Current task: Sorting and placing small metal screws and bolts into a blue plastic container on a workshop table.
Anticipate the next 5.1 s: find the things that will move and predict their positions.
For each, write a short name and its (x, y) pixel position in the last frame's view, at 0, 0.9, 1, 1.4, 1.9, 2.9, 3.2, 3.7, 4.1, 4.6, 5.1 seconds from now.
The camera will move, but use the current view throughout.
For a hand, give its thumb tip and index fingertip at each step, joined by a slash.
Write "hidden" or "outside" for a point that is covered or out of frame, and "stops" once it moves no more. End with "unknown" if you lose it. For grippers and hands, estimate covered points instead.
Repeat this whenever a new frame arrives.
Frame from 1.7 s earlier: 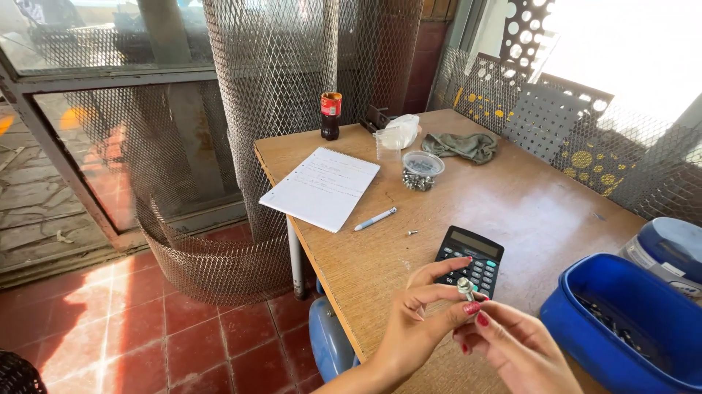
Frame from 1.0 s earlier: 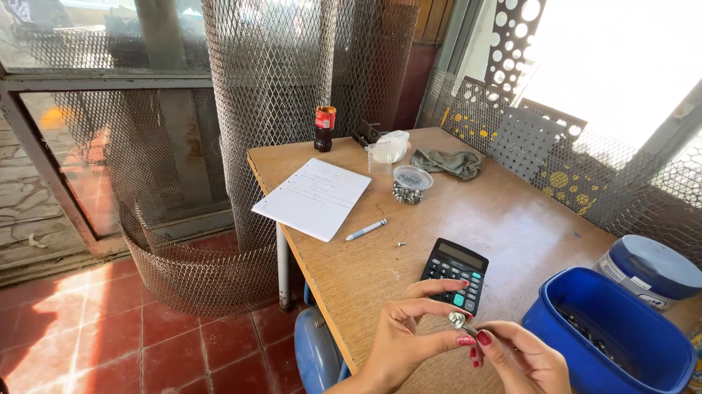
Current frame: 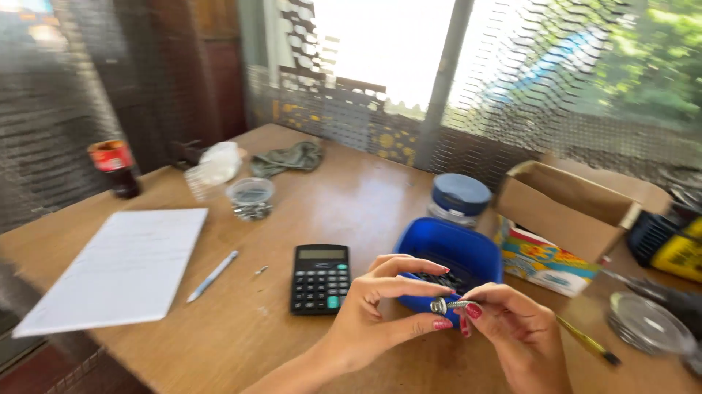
hex-head metal screw with washer: (448, 305) (489, 325) (493, 328) (500, 340) stops
hex-head metal screw with washer: hidden hidden hidden hidden (489, 237) (567, 272) (562, 272) (534, 336) (519, 348) (517, 350) (518, 344)
left hand: (445, 322)/(448, 295) (437, 261)/(432, 252) (443, 267)/(440, 261) (444, 276)/(446, 276) (483, 242)/(487, 236) (564, 280)/(564, 268) (534, 289)/(543, 268) (457, 280)/(450, 267) (454, 280)/(455, 275) (460, 283)/(455, 282) (451, 279)/(456, 280)
right hand: (472, 312)/(464, 302) (497, 322)/(491, 320) (500, 326)/(496, 323) (504, 337)/(502, 337) (513, 341)/(514, 334) (559, 296)/(552, 292) (570, 294)/(569, 288) (539, 331)/(532, 327) (525, 345)/(525, 344) (521, 348)/(521, 349) (544, 326)/(540, 324)

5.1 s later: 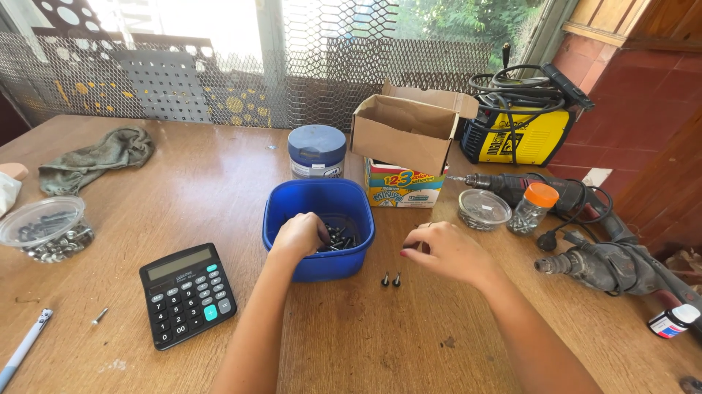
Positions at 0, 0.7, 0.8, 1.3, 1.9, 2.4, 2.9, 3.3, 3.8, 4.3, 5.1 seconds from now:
hex-head metal screw with washer: hidden hidden hidden (368, 227) (396, 257) (409, 254) (414, 275) (412, 278) stops
left hand: (325, 243)/(330, 242) (325, 237)/(331, 235) (323, 231)/(330, 230) (361, 217)/(369, 207) (394, 247)/(404, 240) (342, 232)/(345, 224) (326, 247)/(326, 241) (321, 250)/(329, 248) (325, 254)/(332, 248) (319, 239)/(327, 231) (377, 246)/(399, 217)
right hand: (409, 252)/(406, 251) (423, 241)/(417, 237) (422, 245)/(414, 242) (418, 242)/(409, 232) (402, 260)/(417, 247) (416, 256)/(404, 244) (423, 270)/(415, 269) (419, 276)/(415, 274) (414, 279)/(411, 274) (409, 258)/(404, 252) (413, 241)/(402, 227)

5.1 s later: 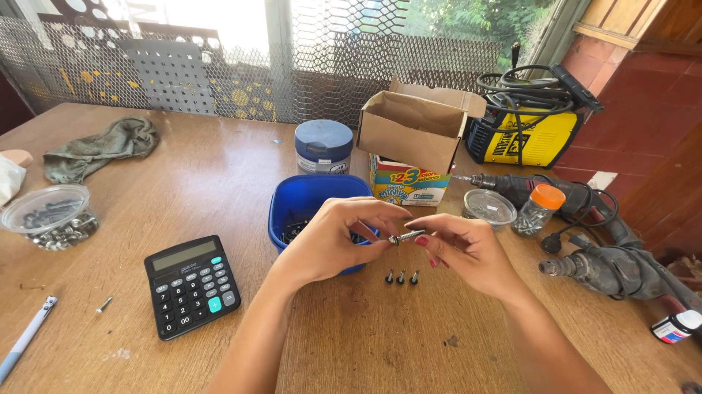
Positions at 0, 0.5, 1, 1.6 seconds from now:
hex-head metal screw with washer: (405, 236) (407, 240) (423, 240) (426, 278)
left hand: (387, 246)/(410, 217) (372, 219)/(388, 195) (316, 219)/(325, 211) (325, 247)/(331, 227)
right hand: (421, 241)/(411, 227) (422, 243)/(414, 235) (434, 241)/(431, 240) (435, 276)/(431, 273)

